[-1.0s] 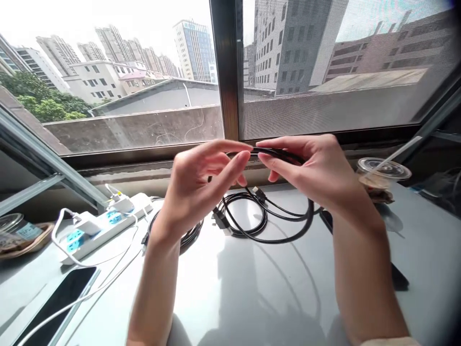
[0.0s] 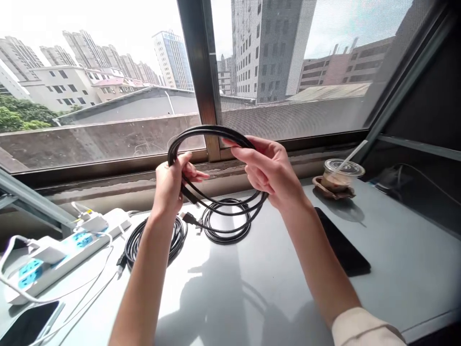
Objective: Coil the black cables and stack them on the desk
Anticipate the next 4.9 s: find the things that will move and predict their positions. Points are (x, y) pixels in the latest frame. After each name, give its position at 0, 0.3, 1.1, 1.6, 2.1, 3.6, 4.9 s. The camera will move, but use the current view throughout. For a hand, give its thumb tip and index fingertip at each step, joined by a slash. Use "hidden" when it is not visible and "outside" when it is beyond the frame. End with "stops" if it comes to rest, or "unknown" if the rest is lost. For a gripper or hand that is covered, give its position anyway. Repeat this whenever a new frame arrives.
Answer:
black cable: (218, 171) (237, 164) (210, 141) (224, 166) (222, 172) (212, 179) (221, 169)
left hand: (193, 155)/(190, 172) (228, 184)/(232, 195) (185, 146)/(190, 168) (208, 157)/(204, 175) (193, 146)/(200, 179) (197, 145)/(207, 165) (186, 166)/(193, 155)
right hand: (230, 149)/(223, 146) (241, 155)/(234, 140) (235, 147)/(256, 111) (241, 144)/(245, 142) (239, 146)/(237, 147) (231, 151)/(237, 162) (228, 151)/(219, 136)

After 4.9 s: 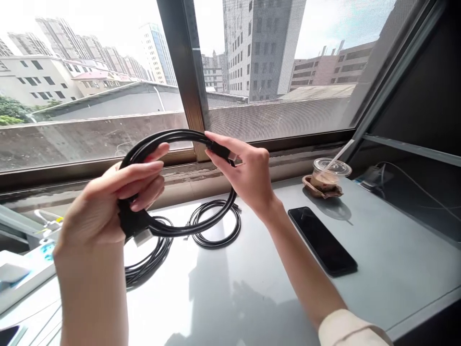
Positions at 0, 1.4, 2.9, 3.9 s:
black cable: (179, 183) (215, 223) (201, 234) (201, 234)
black cable: (146, 255) (146, 255) (91, 244) (126, 176)
left hand: (160, 171)/(169, 158) (204, 221)/(202, 226) (111, 200)/(98, 209) (58, 130)/(82, 149)
right hand: (210, 153)/(199, 136) (228, 207)/(225, 200) (221, 186)/(223, 186) (157, 225)/(136, 202)

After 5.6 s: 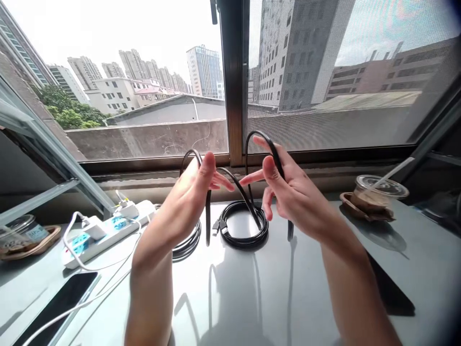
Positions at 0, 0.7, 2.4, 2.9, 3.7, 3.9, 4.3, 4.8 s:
black cable: (241, 183) (258, 184) (256, 151) (244, 139) (261, 167) (260, 169) (259, 179) (241, 179)
right hand: (262, 161)/(254, 141) (279, 167)/(272, 146) (273, 166)/(257, 175) (268, 153)/(290, 117) (275, 151)/(281, 125) (279, 147)/(276, 127) (275, 147)/(267, 142) (264, 151)/(262, 171)

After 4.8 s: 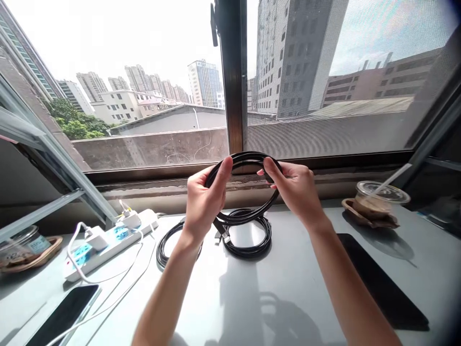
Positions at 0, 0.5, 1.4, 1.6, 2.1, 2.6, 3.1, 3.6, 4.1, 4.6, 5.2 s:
black cable: hidden hidden hidden hidden (229, 204) (245, 209) (241, 220) (244, 232) (246, 243) stops
black cable: (176, 245) (176, 245) (176, 245) (176, 245) (176, 245) (176, 245) (176, 245) (176, 245) (176, 245) (176, 245) (173, 255)
left hand: (236, 159)/(220, 192) (228, 156)/(213, 191) (233, 159)/(222, 191) (221, 154)/(215, 184) (222, 160)/(216, 182) (238, 196)/(230, 196) (228, 208)/(224, 209) (232, 225)/(227, 230) (227, 212)/(219, 214) (203, 231)/(195, 232) (205, 230)/(198, 234)
right hand: (265, 162)/(264, 180) (262, 184)/(272, 194) (299, 147)/(287, 178) (278, 163)/(269, 147) (266, 168)/(261, 151) (263, 174)/(260, 163) (261, 210)/(255, 201) (263, 219)/(257, 212) (263, 221)/(261, 209) (257, 213)/(257, 204) (266, 208)/(265, 201)

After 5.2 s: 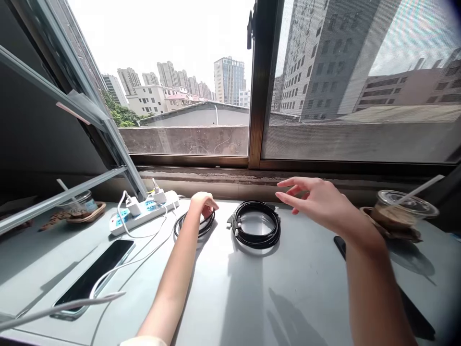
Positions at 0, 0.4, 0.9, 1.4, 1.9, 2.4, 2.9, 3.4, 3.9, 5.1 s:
black cable: (194, 224) (195, 209) (196, 185) (257, 196) hidden (275, 185) (244, 189) (243, 162) (246, 153) hidden
left hand: (218, 213)/(213, 215) (210, 192)/(201, 196) (197, 157)/(197, 164) (251, 164)/(242, 178) (273, 183)/(273, 195) (243, 162)/(250, 167) (262, 160)/(270, 168) (209, 156)/(211, 151) (167, 144)/(167, 143) (199, 143)/(215, 196)
right hand: (279, 194)/(279, 190) (274, 197)/(274, 194) (261, 199)/(261, 198) (253, 180)/(248, 186) (259, 178)/(248, 173) (287, 161)/(276, 153) (256, 196)/(245, 180) (292, 161)/(297, 175) (347, 150)/(340, 137) (298, 164)/(275, 158)

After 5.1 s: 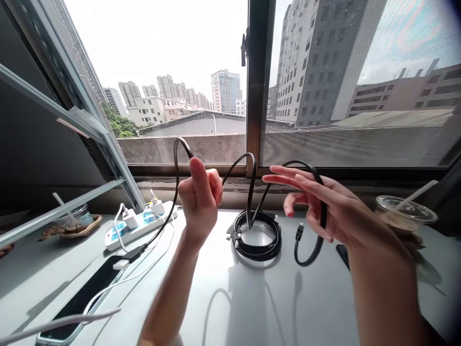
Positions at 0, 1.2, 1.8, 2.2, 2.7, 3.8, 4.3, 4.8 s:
black cable: (249, 192) (318, 188) (299, 186) (280, 194) (268, 197) (280, 188) (264, 183) (254, 195)
left hand: (197, 161)/(214, 210) (294, 199)/(292, 202) (267, 186)/(242, 146) (264, 176)/(251, 147) (254, 175)/(235, 200) (277, 195)/(283, 204) (258, 176)/(260, 174) (260, 183)/(247, 190)
right hand: (296, 176)/(273, 169) (312, 158)/(295, 152) (287, 206)/(276, 204) (289, 224)/(274, 221) (282, 187)/(274, 180) (307, 185)/(303, 169) (285, 172)/(293, 156) (262, 183)/(271, 192)

